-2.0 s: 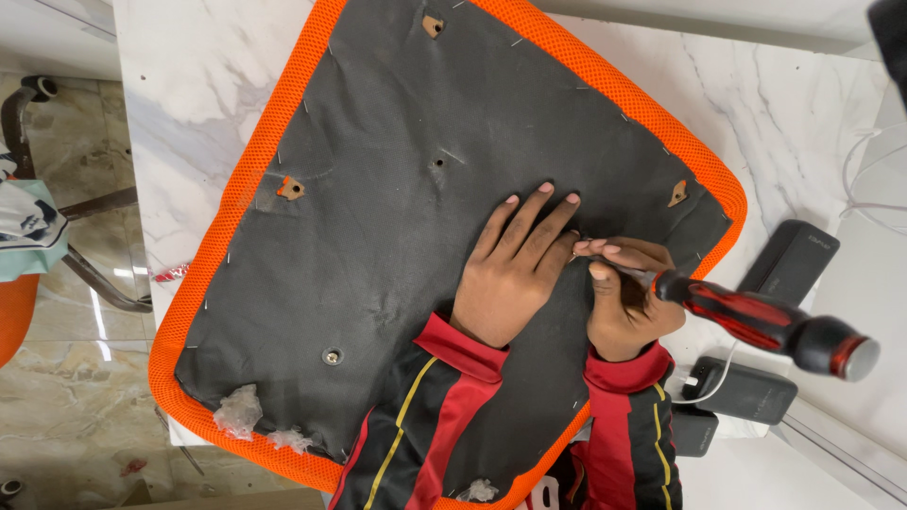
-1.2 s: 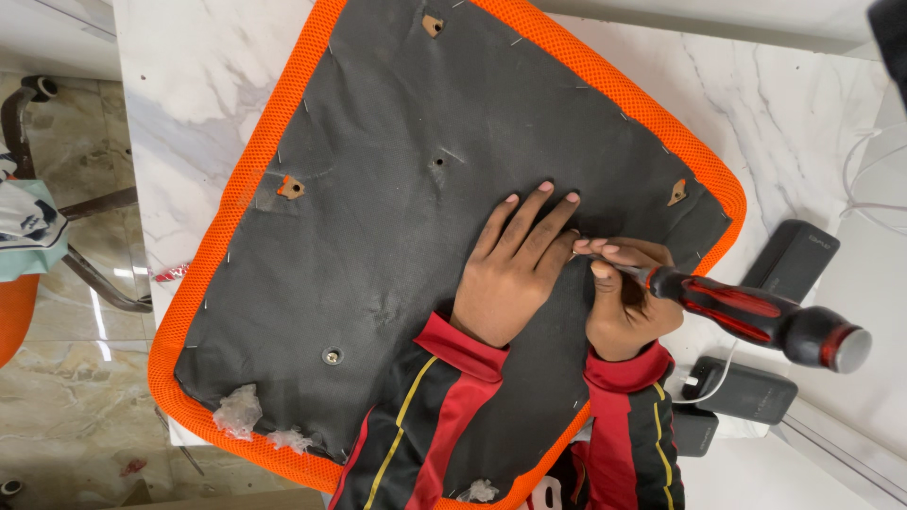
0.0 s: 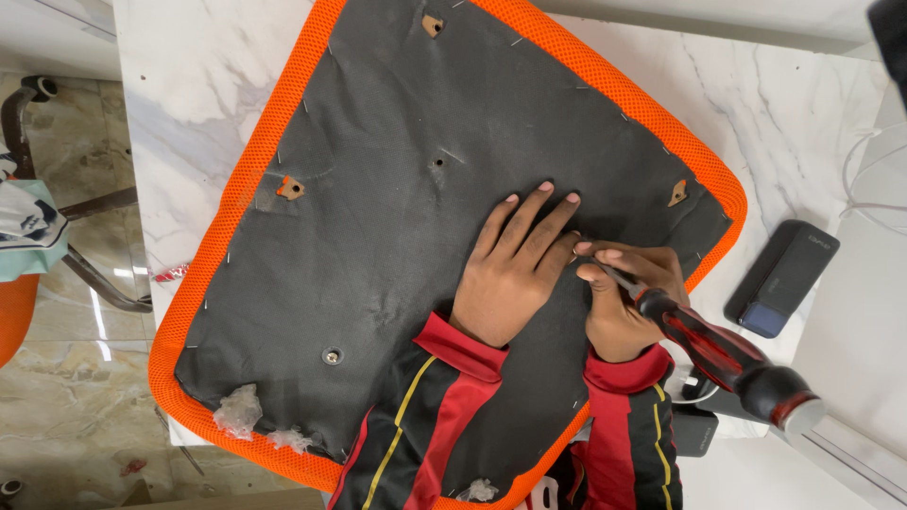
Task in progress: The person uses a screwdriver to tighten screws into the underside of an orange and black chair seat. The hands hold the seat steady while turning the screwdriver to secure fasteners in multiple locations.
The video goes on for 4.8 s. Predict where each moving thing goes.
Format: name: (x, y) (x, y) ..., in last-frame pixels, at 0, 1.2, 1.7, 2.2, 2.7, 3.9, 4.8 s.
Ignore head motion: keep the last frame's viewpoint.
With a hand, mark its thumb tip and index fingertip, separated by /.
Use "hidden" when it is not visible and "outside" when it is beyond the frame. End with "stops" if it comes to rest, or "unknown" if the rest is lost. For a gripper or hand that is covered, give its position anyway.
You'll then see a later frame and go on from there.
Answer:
red and black screwdriver: (700, 340) (699, 331) (711, 291) (722, 295) (722, 304) (760, 317) (753, 261)
right hand: (581, 258)/(611, 253) (588, 259)/(613, 258) (581, 252)/(605, 245) (578, 261)/(604, 245) (592, 257)/(605, 245) (632, 259)/(639, 255) (625, 239)/(634, 238)

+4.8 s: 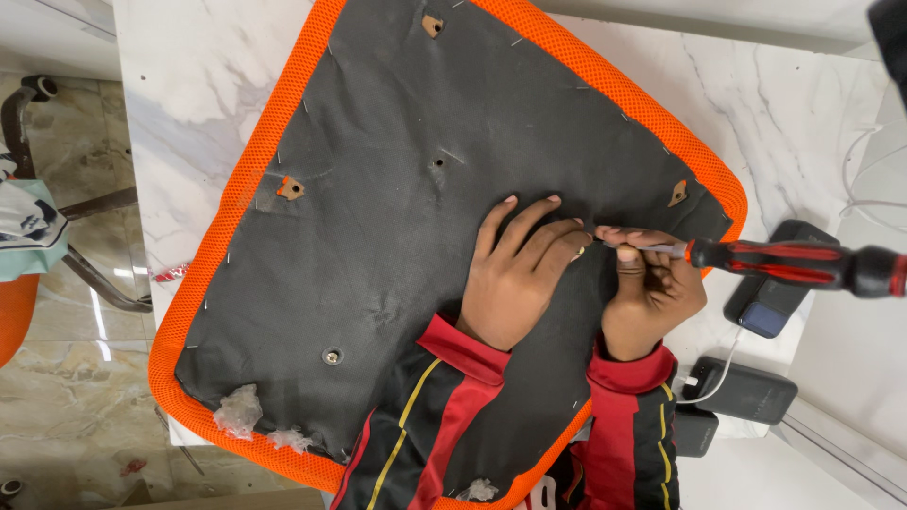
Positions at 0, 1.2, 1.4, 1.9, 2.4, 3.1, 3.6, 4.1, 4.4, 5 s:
orange and black chair seat: (432, 255) (432, 255) (432, 255) (430, 257) (337, 261) (317, 247) stops
red and black screwdriver: (751, 259) (815, 273) (819, 270) (807, 278) (699, 261) (694, 274) (716, 274) (734, 296) (744, 322) (762, 294)
small brass screw: (580, 251) (579, 253) (579, 253) (570, 243) (473, 227) (527, 238) (577, 241) (581, 243) stops
left hand: (574, 250)/(579, 233) (582, 259)/(583, 248) (577, 239)/(561, 245) (571, 236)/(555, 239) (474, 228)/(468, 220) (532, 236)/(509, 226) (568, 235)/(573, 222) (570, 238)/(571, 227) (572, 238)/(573, 228) (573, 241)/(582, 227)
right hand: (624, 238)/(633, 237) (712, 207)/(719, 204) (712, 207)/(721, 206) (706, 198)/(703, 214) (603, 187)/(608, 189) (593, 222)/(596, 224) (603, 232)/(606, 236) (603, 239)/(620, 241) (608, 248)/(622, 250) (619, 248)/(633, 243)

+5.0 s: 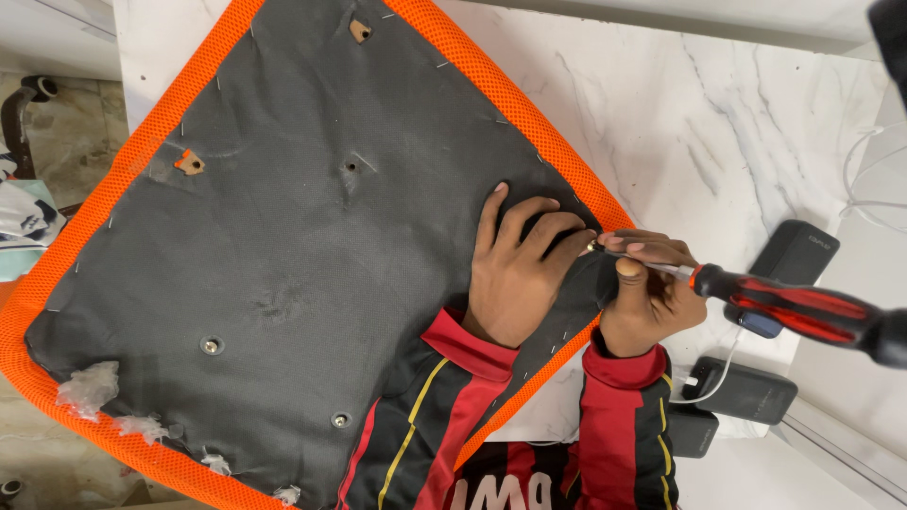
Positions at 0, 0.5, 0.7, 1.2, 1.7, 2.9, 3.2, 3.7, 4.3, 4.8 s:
red and black screwdriver: (768, 299) (759, 283) (743, 296) (731, 293) (711, 306) (729, 292) (738, 259) (715, 290) (733, 276) (703, 293)
right hand: (622, 253)/(637, 248) (618, 250)/(631, 248) (603, 250)/(623, 248) (618, 257)/(633, 233) (596, 252)/(623, 241) (612, 247)/(631, 243) (623, 262)/(642, 235) (597, 253)/(638, 238) (598, 246)/(636, 229) (598, 257)/(626, 237)

